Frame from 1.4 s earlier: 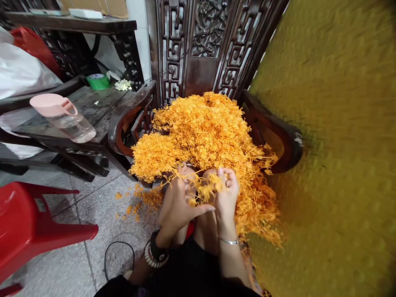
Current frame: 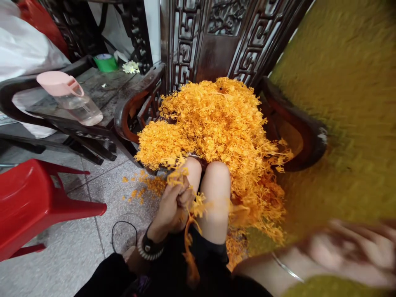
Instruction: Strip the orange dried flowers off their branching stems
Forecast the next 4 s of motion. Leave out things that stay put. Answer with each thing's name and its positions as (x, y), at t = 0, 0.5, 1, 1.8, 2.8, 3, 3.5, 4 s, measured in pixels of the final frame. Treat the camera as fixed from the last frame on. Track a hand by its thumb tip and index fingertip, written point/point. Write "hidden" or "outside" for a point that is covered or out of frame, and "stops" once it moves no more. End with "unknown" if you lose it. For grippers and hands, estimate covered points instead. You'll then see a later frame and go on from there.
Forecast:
orange dried flower sprig: (191, 198) (209, 197) (213, 189) (224, 202) (200, 216) (196, 189) (210, 185) (214, 194)
left hand: (194, 182)/(188, 197) (201, 184)/(212, 190) (211, 186)/(210, 198) (216, 197)/(209, 225) (195, 197)/(191, 220) (190, 185)/(184, 205) (211, 189)/(210, 199) (206, 194)/(202, 214)

